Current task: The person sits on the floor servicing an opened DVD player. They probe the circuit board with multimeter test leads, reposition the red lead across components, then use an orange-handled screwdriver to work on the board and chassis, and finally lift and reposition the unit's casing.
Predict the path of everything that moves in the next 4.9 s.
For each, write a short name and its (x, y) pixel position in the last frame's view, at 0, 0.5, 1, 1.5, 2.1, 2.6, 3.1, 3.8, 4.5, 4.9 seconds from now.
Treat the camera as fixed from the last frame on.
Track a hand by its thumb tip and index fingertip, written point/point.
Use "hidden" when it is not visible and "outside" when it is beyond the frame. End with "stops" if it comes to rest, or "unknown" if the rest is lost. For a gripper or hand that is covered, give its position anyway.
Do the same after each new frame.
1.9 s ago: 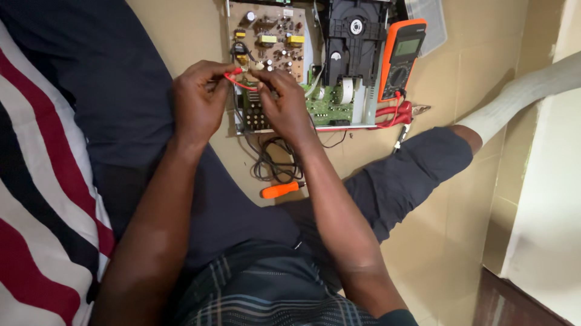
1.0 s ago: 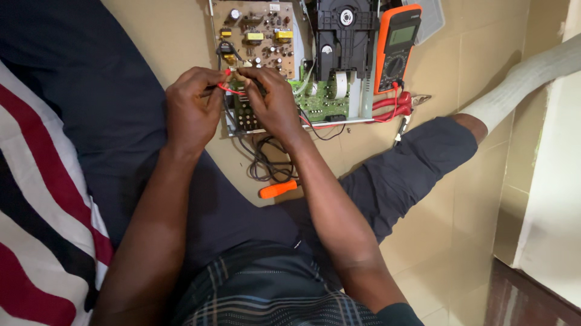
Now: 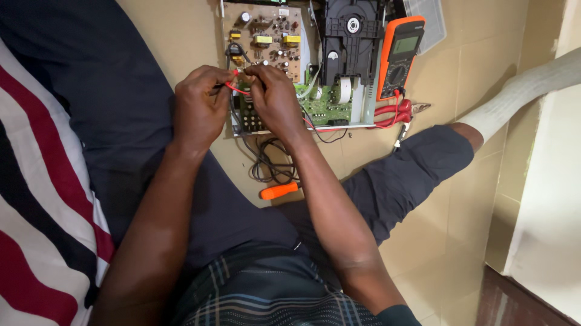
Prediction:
red multimeter test probe: (233, 73) (231, 75) (233, 77) (236, 77) (241, 74) (243, 74) (241, 83) (237, 77) (244, 81) (244, 80)
black multimeter test probe: (255, 78) (250, 78) (253, 81) (265, 79) (267, 78) (268, 76) (270, 76) (277, 79) (269, 77) (269, 78)
left hand: (227, 87)/(231, 76) (227, 86)/(230, 75) (227, 93)/(229, 82) (229, 86)/(231, 76) (235, 95)/(237, 82) (240, 96)/(239, 84) (244, 96)/(247, 86) (253, 91)/(249, 91) stops
right hand: (254, 79)/(249, 71) (250, 78)/(246, 74) (250, 82)/(245, 74) (257, 81)/(251, 67) (262, 79)/(258, 67) (261, 75)/(258, 66) (263, 76)/(260, 67) (270, 78)/(267, 67) (263, 77)/(261, 68) (261, 77)/(259, 68)

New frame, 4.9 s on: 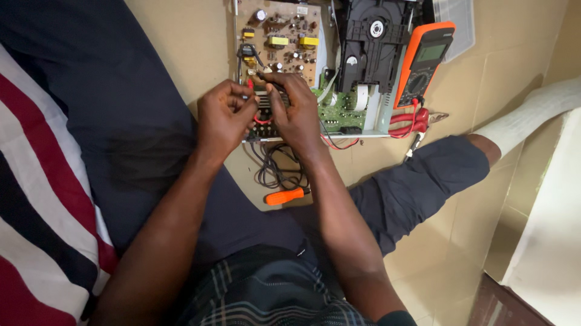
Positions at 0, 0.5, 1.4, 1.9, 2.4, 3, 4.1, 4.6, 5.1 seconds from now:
left hand: (256, 100)/(254, 96) (255, 97)/(250, 93) (252, 95)/(249, 95) (252, 98)/(249, 95) (251, 97)/(248, 95) (253, 99)/(246, 97) stops

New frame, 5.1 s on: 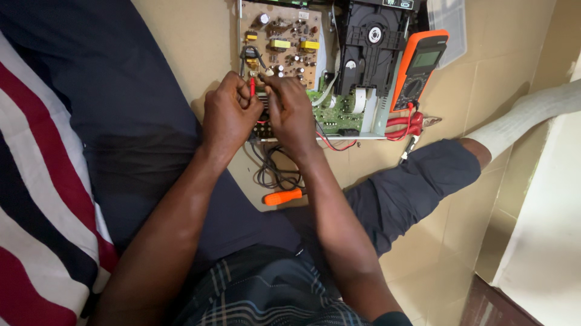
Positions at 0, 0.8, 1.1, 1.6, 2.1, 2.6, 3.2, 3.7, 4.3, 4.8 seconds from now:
red multimeter test probe: (252, 87) (252, 88) (252, 89) (252, 91) (255, 98) (334, 167) hidden hidden (295, 158) (291, 151)
black multimeter test probe: (271, 89) (273, 90) (273, 90) (293, 114) (314, 138) (344, 184) hidden hidden (357, 192) (365, 186)
left hand: (257, 96)/(245, 95) (256, 97)/(245, 97) (256, 99)/(245, 98) (256, 98)/(245, 96) (257, 105)/(248, 103) (332, 186)/(334, 172) (366, 197)/(372, 187) (336, 201)/(340, 189) (296, 166)/(296, 154) (291, 159)/(289, 149)
right hand: (269, 91)/(268, 80) (267, 91)/(265, 79) (268, 91)/(264, 79) (268, 99)/(265, 85) (308, 140)/(308, 125) (330, 191)/(337, 178) (355, 192)/(365, 185) (334, 196)/(340, 192) (349, 192)/(362, 178) (353, 191)/(357, 174)

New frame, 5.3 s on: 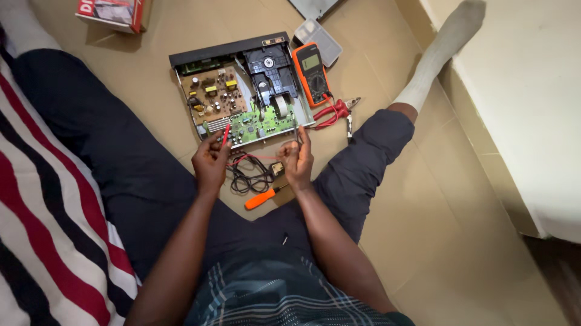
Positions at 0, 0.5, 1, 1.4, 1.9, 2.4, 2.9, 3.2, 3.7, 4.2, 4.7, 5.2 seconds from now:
red multimeter test probe: (226, 135) (210, 117) (187, 104) (175, 101) (185, 102) stops
black multimeter test probe: (298, 136) (281, 133) (257, 115) (258, 108) (250, 128) (249, 129) (247, 121) (236, 96) (211, 87) stops
left hand: (229, 145)/(222, 134) (212, 123)/(208, 120) (192, 118)/(194, 111) (187, 112)/(184, 99) (188, 104)/(186, 97) (187, 103)/(186, 96) (191, 105)/(190, 97) (189, 105)/(189, 97) stops
right hand: (294, 145)/(300, 129) (281, 138)/(281, 127) (253, 117)/(250, 112) (255, 123)/(257, 97) (247, 136)/(246, 123) (255, 132)/(250, 127) (250, 124)/(247, 117) (238, 100)/(236, 95) (211, 88)/(210, 87) (206, 91)/(203, 90) stops

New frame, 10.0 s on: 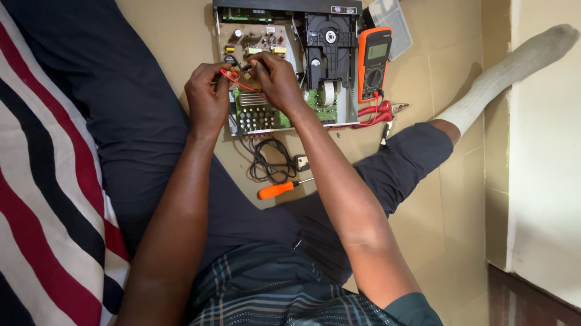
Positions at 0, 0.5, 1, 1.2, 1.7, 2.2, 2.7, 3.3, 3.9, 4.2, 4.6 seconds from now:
red multimeter test probe: (229, 73) (229, 73) (228, 71) (240, 73) (305, 154) (245, 76) (229, 51) (231, 51) (229, 49) stops
black multimeter test probe: (252, 64) (252, 64) (270, 69) (321, 115) (318, 129) (331, 125) (313, 129) (305, 125) (303, 111) (282, 71) (248, 47)
left hand: (225, 74)/(229, 66) (226, 74)/(229, 66) (225, 70)/(227, 62) (240, 78)/(236, 73) (305, 159)/(305, 150) (242, 87)/(246, 79) (223, 54)/(225, 45) (232, 61)/(230, 55) (228, 60)/(225, 56) stops
right hand: (252, 61)/(249, 58) (251, 61)/(248, 59) (276, 70)/(271, 62) (338, 124)/(333, 114) (324, 133)/(321, 123) (337, 135)/(336, 121) (320, 138)/(315, 128) (314, 136)/(310, 127) (311, 119)/(307, 110) (285, 79)/(281, 69) (256, 54)/(249, 41)

